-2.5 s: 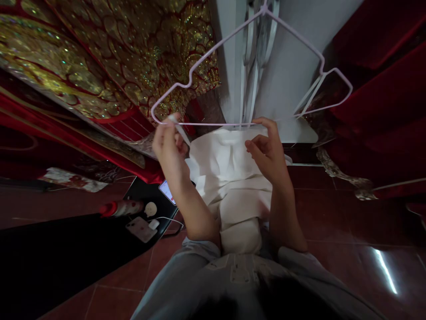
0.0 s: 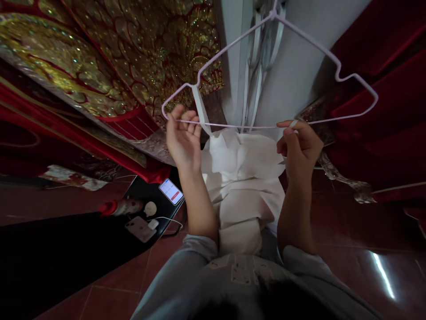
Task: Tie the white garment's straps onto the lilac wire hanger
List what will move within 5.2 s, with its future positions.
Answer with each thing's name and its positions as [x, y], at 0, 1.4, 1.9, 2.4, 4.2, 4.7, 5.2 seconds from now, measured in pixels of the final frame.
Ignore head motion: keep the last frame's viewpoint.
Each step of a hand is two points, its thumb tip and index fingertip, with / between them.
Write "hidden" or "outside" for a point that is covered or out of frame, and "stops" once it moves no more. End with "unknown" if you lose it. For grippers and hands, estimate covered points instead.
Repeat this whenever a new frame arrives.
lilac wire hanger: [269, 80] [257, 81] [259, 80] [263, 80] [255, 78] [258, 79] [254, 76]
left hand: [162, 106]/[178, 108] [164, 115]/[177, 128] [164, 111]/[179, 127] [175, 116]/[185, 125] [187, 114]/[196, 128] [192, 115]/[199, 126] [178, 127]/[188, 109]
right hand: [285, 126]/[277, 132] [309, 99]/[335, 78] [324, 80]/[340, 80] [246, 157]/[256, 129] unknown

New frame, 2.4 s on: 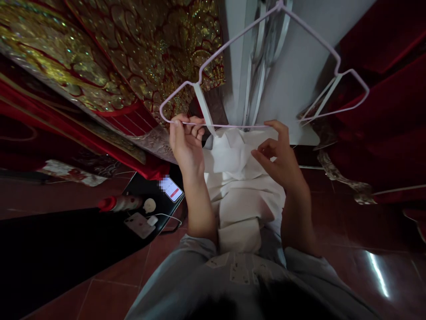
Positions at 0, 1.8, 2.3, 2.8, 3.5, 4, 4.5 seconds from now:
lilac wire hanger: [266, 76] [258, 73] [261, 74] [257, 71] [275, 71] stops
left hand: [174, 112]/[185, 122] [186, 110]/[197, 124] [192, 111]/[199, 122] [178, 124]/[188, 105] [145, 107]/[161, 93] [143, 108]/[159, 100] [139, 110]/[153, 108]

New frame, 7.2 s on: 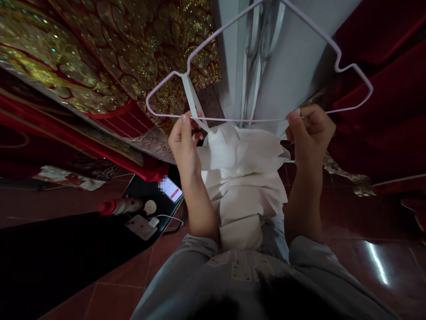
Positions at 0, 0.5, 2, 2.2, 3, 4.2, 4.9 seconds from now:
left hand: [183, 113]/[194, 115] [178, 114]/[199, 121] [202, 122]/[207, 128] [114, 78]/[149, 68] [184, 106]/[192, 126] [168, 119]/[175, 131] [169, 97]/[163, 95]
right hand: [288, 113]/[289, 124] [375, 105]/[386, 93] [246, 143]/[257, 124] [247, 142]/[258, 124] [291, 121]/[304, 102] [286, 113]/[283, 121] [284, 115]/[280, 121]

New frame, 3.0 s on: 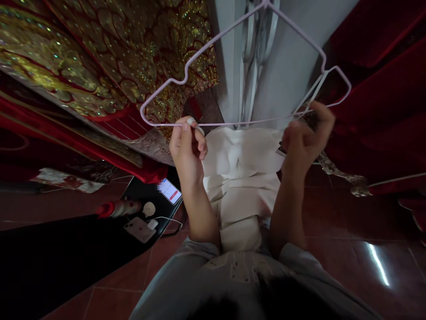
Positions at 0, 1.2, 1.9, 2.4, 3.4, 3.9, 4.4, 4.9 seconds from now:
lilac wire hanger: [252, 73] [261, 70] [262, 70] [263, 72] [253, 73] stops
left hand: [182, 108]/[190, 128] [166, 121]/[173, 132] [168, 100]/[162, 97] [148, 99]/[169, 103] [138, 109]/[174, 123] [143, 110]/[177, 124] [195, 121]/[202, 128] [181, 107]/[202, 123]
right hand: [287, 122]/[299, 104] [282, 115]/[279, 123] [279, 117]/[277, 123] [275, 120]/[274, 125] [296, 92]/[323, 84] [294, 119]/[298, 101] [248, 144]/[251, 124] [253, 140]/[255, 121]

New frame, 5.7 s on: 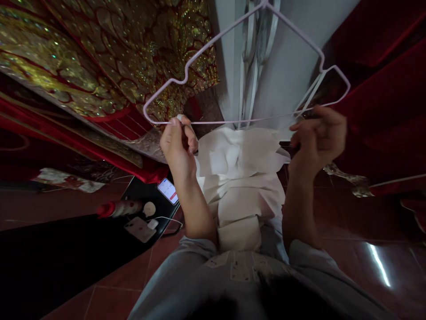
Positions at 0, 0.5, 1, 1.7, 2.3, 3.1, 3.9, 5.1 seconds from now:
lilac wire hanger: [251, 71] [253, 72] [255, 69] [262, 71] [263, 69] [255, 72] [259, 70] [247, 70]
left hand: [163, 104]/[185, 123] [168, 106]/[188, 126] [183, 117]/[186, 121] [188, 96]/[178, 97] [157, 102]/[176, 110] [156, 104]/[173, 122] [206, 121]/[207, 136] [161, 107]/[188, 124]
right hand: [300, 125]/[304, 109] [362, 69]/[352, 52] [281, 108]/[277, 117] [291, 106]/[287, 119] [293, 114]/[282, 118] [299, 96]/[330, 71] [248, 143]/[258, 121] [310, 97]/[303, 93]

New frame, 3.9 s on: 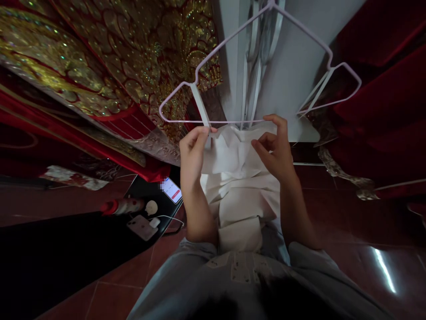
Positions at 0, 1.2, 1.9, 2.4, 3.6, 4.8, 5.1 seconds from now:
lilac wire hanger: [262, 71] [251, 71] [257, 70] [268, 71] [268, 71] [260, 70] [261, 71]
left hand: [209, 122]/[210, 136] [164, 107]/[191, 124] [176, 112]/[196, 124] unknown
right hand: [250, 143]/[260, 122] [314, 98]/[307, 93] [308, 110]/[298, 115] [305, 107]/[305, 116] [303, 113]/[296, 118] [266, 136]/[274, 118] [258, 143]/[270, 123]

